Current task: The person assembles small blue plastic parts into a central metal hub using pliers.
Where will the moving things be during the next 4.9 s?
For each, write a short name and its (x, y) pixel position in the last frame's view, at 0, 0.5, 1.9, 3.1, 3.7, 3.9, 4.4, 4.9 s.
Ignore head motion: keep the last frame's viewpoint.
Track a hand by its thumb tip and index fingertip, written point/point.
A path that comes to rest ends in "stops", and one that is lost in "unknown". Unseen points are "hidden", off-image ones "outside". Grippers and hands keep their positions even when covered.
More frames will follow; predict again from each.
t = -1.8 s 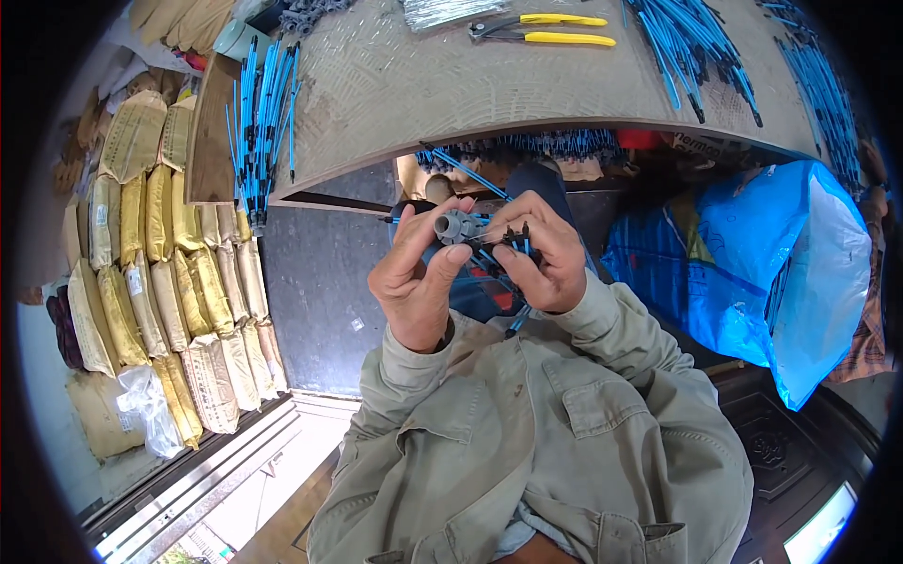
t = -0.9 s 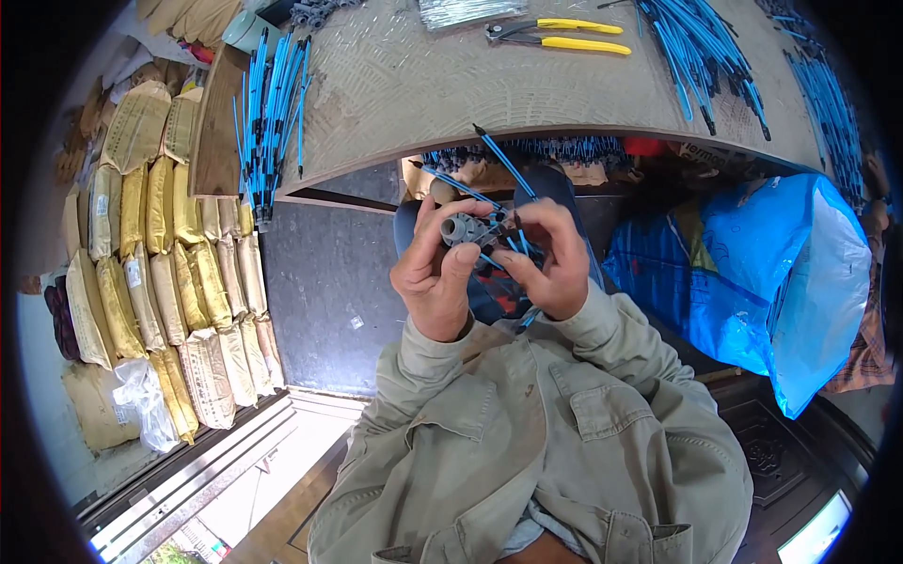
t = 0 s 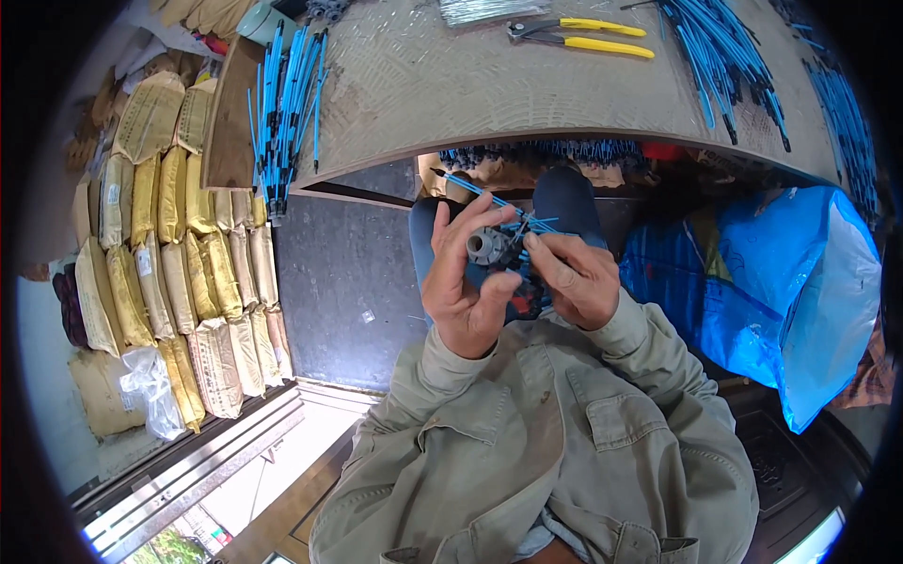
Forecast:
blue rib assembly with gray hubs: (505, 250) (520, 267) (507, 271) (513, 273) (381, 308) (374, 297) (395, 298) (397, 295)
yellow-handled pliers: (571, 34) (571, 34) (571, 34) (571, 34) (582, 38) (582, 45) (442, 260) (462, 284)
left hand: (518, 265)/(498, 220) (550, 298)/(516, 234) (516, 288)/(510, 235) (530, 261)/(514, 243) (401, 296)/(377, 286) (403, 284)/(377, 276) (424, 282)/(390, 275) (419, 281)/(388, 271)
right hand: (549, 269)/(527, 246) (556, 288)/(542, 267) (549, 279)/(542, 261) (552, 278)/(556, 271) (594, 47)/(614, 38) (585, 88)/(581, 92) (508, 221)/(474, 194) (496, 270)/(488, 255)

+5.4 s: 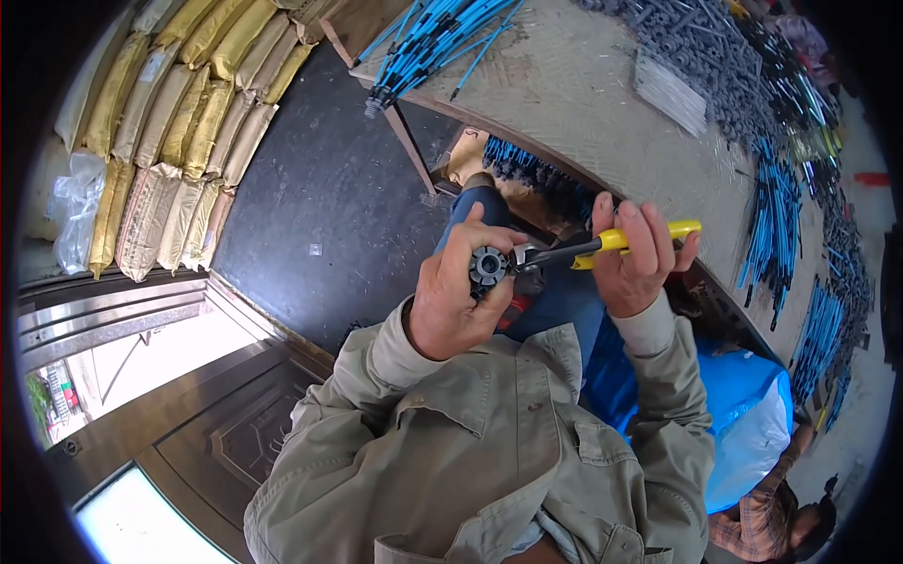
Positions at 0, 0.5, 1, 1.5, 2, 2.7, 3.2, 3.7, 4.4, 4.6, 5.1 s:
blue rib assembly with gray hubs: (488, 268) (483, 301) (487, 306) (495, 313) (481, 296) (481, 273) (451, 256) (430, 281) (431, 289) (425, 283) (462, 321)
yellow-handled pliers: (593, 248) (582, 305) (572, 330) (581, 342) (568, 299) (557, 270) (543, 255) (509, 227) (572, 267) (557, 264) (563, 323)
left hand: (493, 274)/(501, 249) (499, 317)/(512, 260) (504, 366)/(531, 286) (506, 372)/(541, 296) (517, 358)/(526, 278) (529, 320)/(519, 246) (504, 317)/(488, 214) (477, 280)/(435, 214) (478, 288)/(468, 274) (475, 288)/(466, 270) (498, 336)/(492, 295)
right hand: (596, 201)/(614, 204) (607, 349)/(604, 308) (590, 360)/(588, 301) (604, 365)/(591, 313) (593, 313)/(598, 288) (575, 286)/(602, 268) (558, 266)/(575, 258) (466, 282)/(470, 264) (563, 229)/(584, 228) (552, 229)/(567, 232) (607, 343)/(609, 323)

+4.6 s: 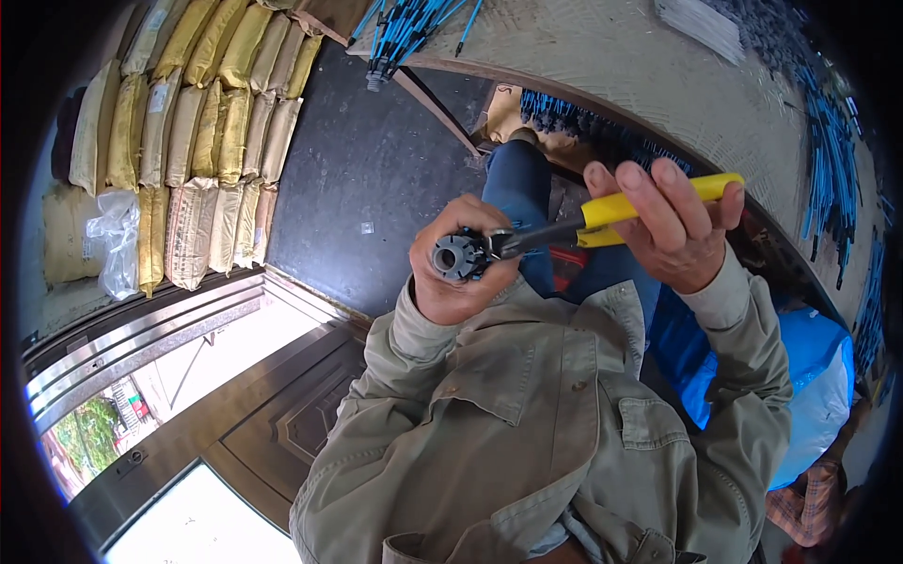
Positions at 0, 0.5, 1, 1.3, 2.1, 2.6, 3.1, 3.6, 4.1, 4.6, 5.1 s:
blue rib assembly with gray hubs: (460, 255) (504, 292) (499, 311) (474, 268) (470, 259) (479, 239) (482, 244) (478, 241) (464, 259) (479, 250) (514, 254)
yellow-handled pliers: (590, 226) (622, 290) (593, 322) (591, 284) (583, 281) (589, 226) (584, 229) (593, 229) (588, 256) (590, 255) (647, 251)
left hand: (517, 254)/(502, 236) (546, 305)/(533, 262) (533, 374)/(557, 291) (517, 330)/(522, 239) (515, 334)/(529, 230) (543, 295)/(524, 210) (542, 303)/(522, 210) (543, 286)/(522, 213) (523, 315)/(510, 238) (491, 295)/(503, 220) (536, 317)/(552, 226)
right hand: (594, 181)/(605, 184) (666, 308)/(668, 285) (649, 350)/(610, 328) (649, 317)/(635, 247) (674, 322)/(628, 281) (669, 235)/(638, 199) (636, 233)/(614, 199) (655, 244)/(659, 224) (625, 293)/(626, 255) (624, 268)/(620, 247) (695, 276)/(693, 243)

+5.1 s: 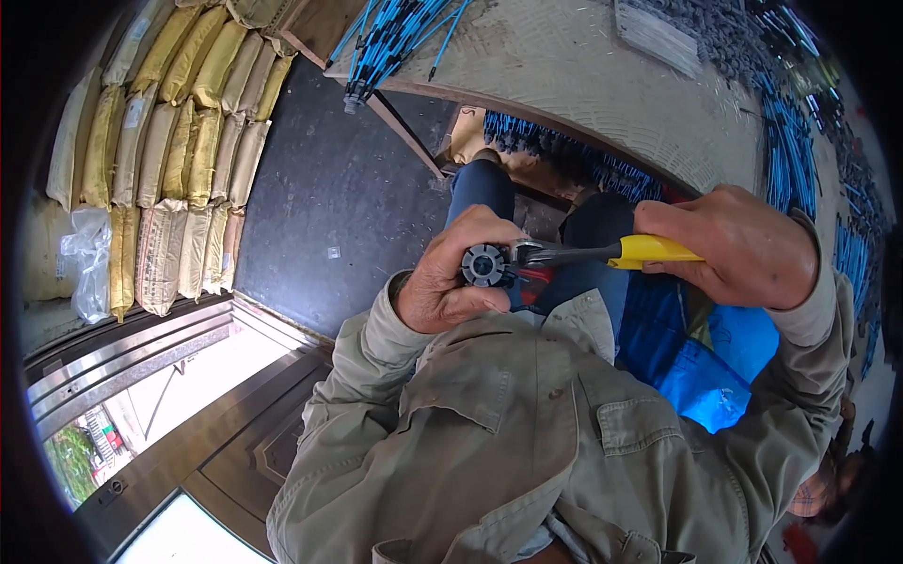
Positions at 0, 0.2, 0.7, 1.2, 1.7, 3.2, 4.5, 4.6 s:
blue rib assembly with gray hubs: (485, 265) (483, 257) (391, 244) (464, 292) (495, 285) (510, 327) (500, 318) (501, 317)
yellow-handled pliers: (610, 254) (599, 251) (659, 91) (651, 99) stops
left hand: (510, 323)/(519, 237) (516, 307)/(518, 225) (220, 263)/(251, 207) (389, 219)/(431, 211) (454, 260)/(472, 248) (483, 300)/(491, 290) (492, 290)/(495, 268) (492, 291)/(496, 270)
right hand: (657, 273)/(652, 243) (641, 282)/(641, 247) (668, 122)/(683, 91) (487, 278)/(454, 254) (510, 299)/(498, 273) (540, 342)/(559, 337) (505, 305)/(523, 303) (505, 304)/(520, 301)

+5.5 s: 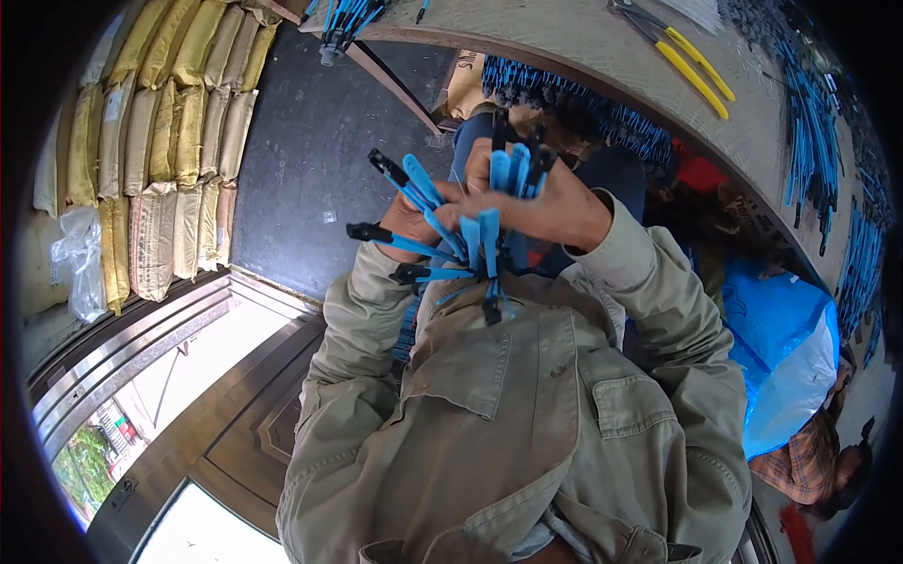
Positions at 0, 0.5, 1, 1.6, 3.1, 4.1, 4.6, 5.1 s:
blue rib assembly with gray hubs: (473, 233) (484, 265) (484, 259) (482, 254) (502, 273) (525, 269) (526, 272) (514, 276)
left hand: (466, 211)/(476, 205) (463, 256)/(481, 261) (467, 273)/(477, 258) (453, 264)/(480, 232) (496, 279)/(519, 248) (520, 283)/(504, 250) (506, 294)/(497, 264) (502, 297)/(489, 269)
right hand: (461, 213)/(481, 207) (511, 280)/(516, 238) (511, 267)/(520, 223) (593, 237)/(536, 143) (571, 227)/(525, 199) (542, 262)/(533, 244) (541, 254)/(531, 242) (530, 268)/(521, 247)

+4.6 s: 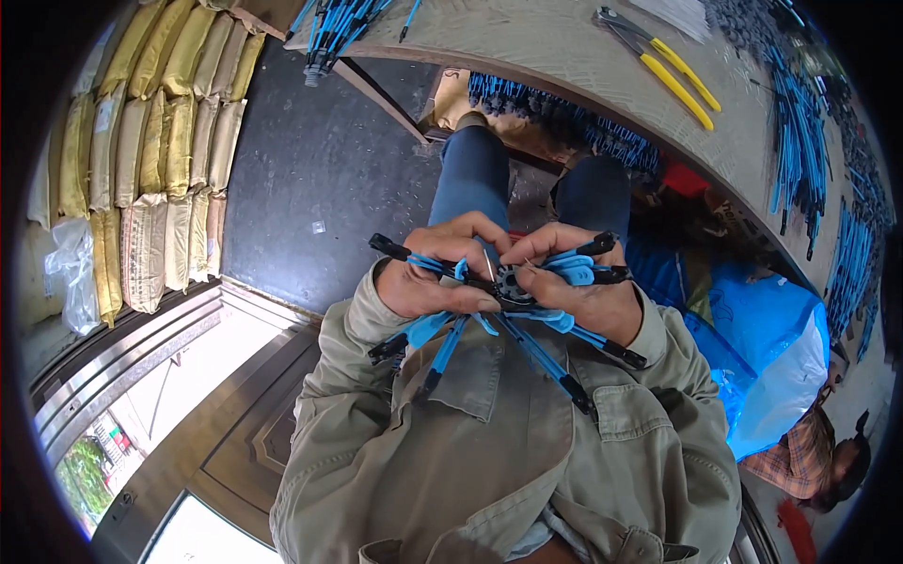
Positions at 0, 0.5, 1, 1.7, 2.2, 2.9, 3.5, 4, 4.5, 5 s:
blue rib assembly with gray hubs: (508, 293) (497, 298) (494, 304) (504, 324) (508, 332) (505, 306) (512, 245) (527, 277) (483, 309) (489, 291)
left hand: (489, 314)/(480, 285) (486, 317)/(473, 291) (484, 326)/(491, 276) (481, 324)/(491, 284) (484, 319)/(492, 297) (475, 294)/(489, 277) (490, 269)/(491, 220) (522, 297)/(515, 246) (508, 344)/(507, 293) (523, 306)/(516, 272)
right hand: (522, 277)/(512, 265) (512, 290)/(502, 270) (506, 319)/(520, 255) (516, 349)/(518, 296) (523, 357)/(522, 311) (515, 332)/(507, 283) (504, 277)/(530, 231) (549, 301)/(551, 245) (506, 319)/(502, 312) (514, 289)/(520, 287)

